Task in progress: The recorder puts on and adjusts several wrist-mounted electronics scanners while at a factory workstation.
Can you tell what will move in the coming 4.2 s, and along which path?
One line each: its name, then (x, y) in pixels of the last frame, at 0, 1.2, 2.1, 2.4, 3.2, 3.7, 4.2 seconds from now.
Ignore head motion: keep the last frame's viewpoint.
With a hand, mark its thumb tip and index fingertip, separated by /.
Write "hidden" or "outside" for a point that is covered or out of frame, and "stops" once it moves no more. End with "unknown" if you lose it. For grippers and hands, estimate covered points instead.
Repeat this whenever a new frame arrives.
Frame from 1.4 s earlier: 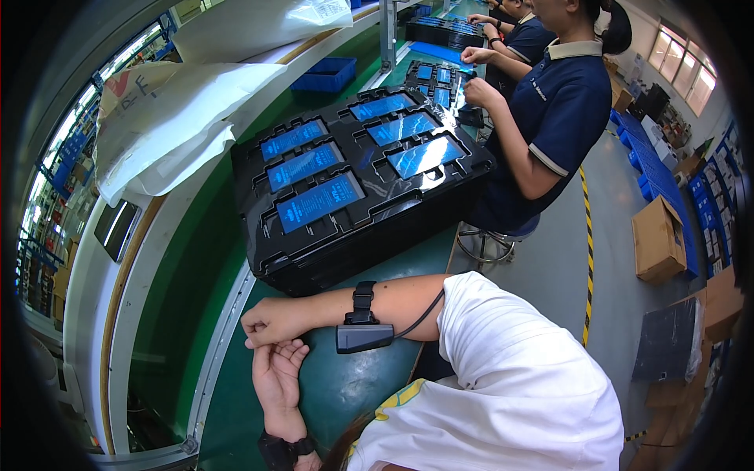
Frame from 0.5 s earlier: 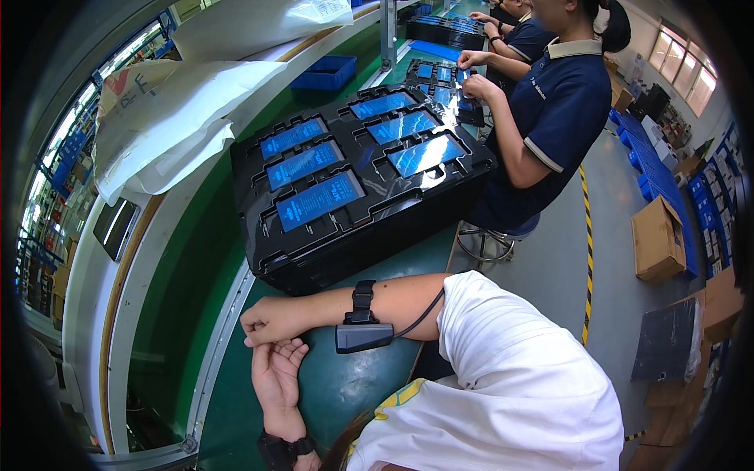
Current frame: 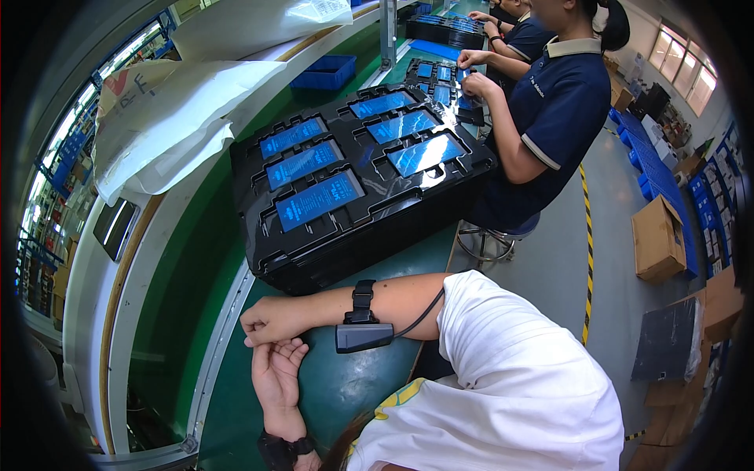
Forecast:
clear plastic film: hidden hidden hidden (460, 108) (460, 108) (473, 118) (487, 131)
left hand: (261, 340)/(278, 334) (261, 339)/(276, 333) (263, 340)/(278, 334) (261, 340)/(277, 333) (250, 343)/(261, 324) (259, 330)/(273, 314) (267, 325)/(278, 311)
right hand: (250, 345)/(259, 337) (250, 346)/(259, 338) (252, 347)/(260, 338) (250, 345)/(259, 337) (265, 385)/(238, 335) (470, 186)/(517, 122) (514, 169)/(522, 146)

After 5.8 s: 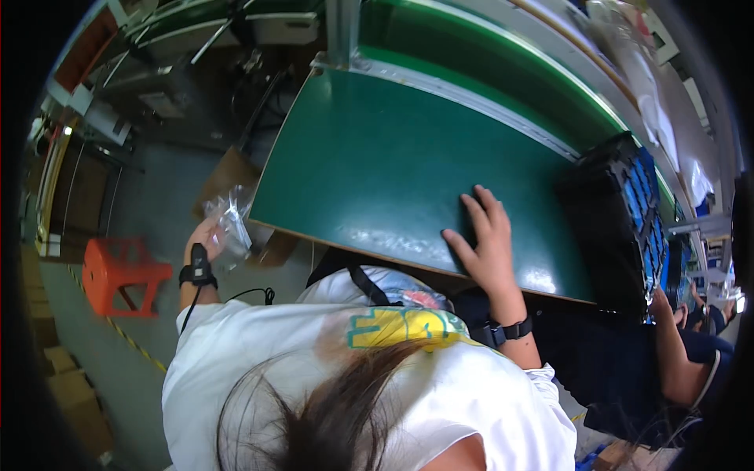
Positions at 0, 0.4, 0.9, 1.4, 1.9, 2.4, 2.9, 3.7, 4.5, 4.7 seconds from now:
clear plastic film: (232, 219) (242, 220) (238, 210) (250, 200) (249, 198) (249, 198) hidden hidden hidden hidden
left hand: (212, 214)/(219, 212) (219, 230)/(231, 230) (217, 224)/(226, 227) (234, 227)/(249, 228) (248, 231)/(257, 230) (219, 125)/(235, 124) (486, 138)/(488, 146) (477, 143)/(482, 153) stops
right hand: (450, 235)/(468, 200) (458, 230)/(473, 199) (462, 233)/(476, 202) (466, 237)/(480, 206) (464, 234)/(477, 201) (462, 228)/(475, 201) (463, 198)/(467, 176) (522, 163)/(501, 169) stops

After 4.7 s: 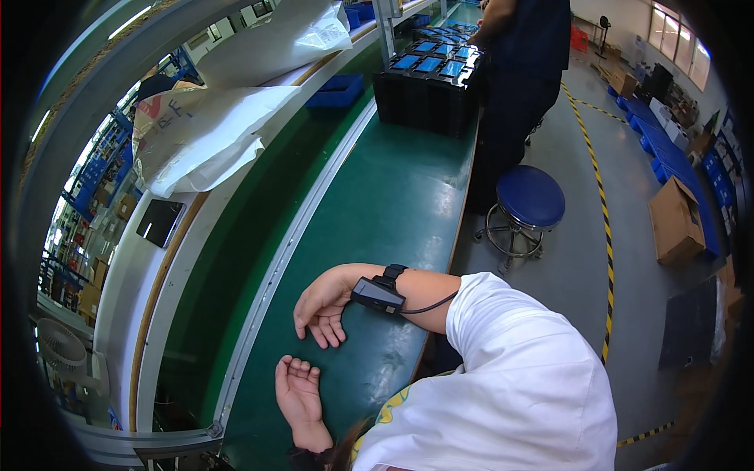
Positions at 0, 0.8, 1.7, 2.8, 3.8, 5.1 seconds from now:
left hand: (279, 363)/(287, 359) (280, 362)/(288, 358) (271, 355)/(280, 350) (274, 360)/(284, 354) (322, 350)/(334, 331) (389, 305)/(391, 299)
right hand: (300, 325)/(306, 339) (300, 324)/(305, 337) (298, 308)/(292, 311) (292, 303)/(298, 319) (289, 280)/(290, 283) (332, 244)/(331, 244)

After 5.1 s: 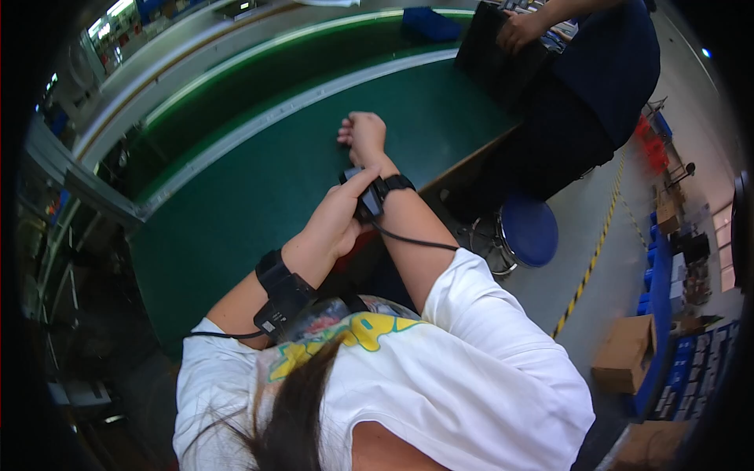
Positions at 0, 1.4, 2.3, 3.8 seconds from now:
left hand: (370, 160)/(372, 170) (267, 125)/(272, 130) (278, 113)/(285, 116) (261, 122)/(270, 124)
right hand: (354, 114)/(353, 114) (276, 124)/(269, 134) (292, 107)/(278, 115) (272, 118)/(269, 126)

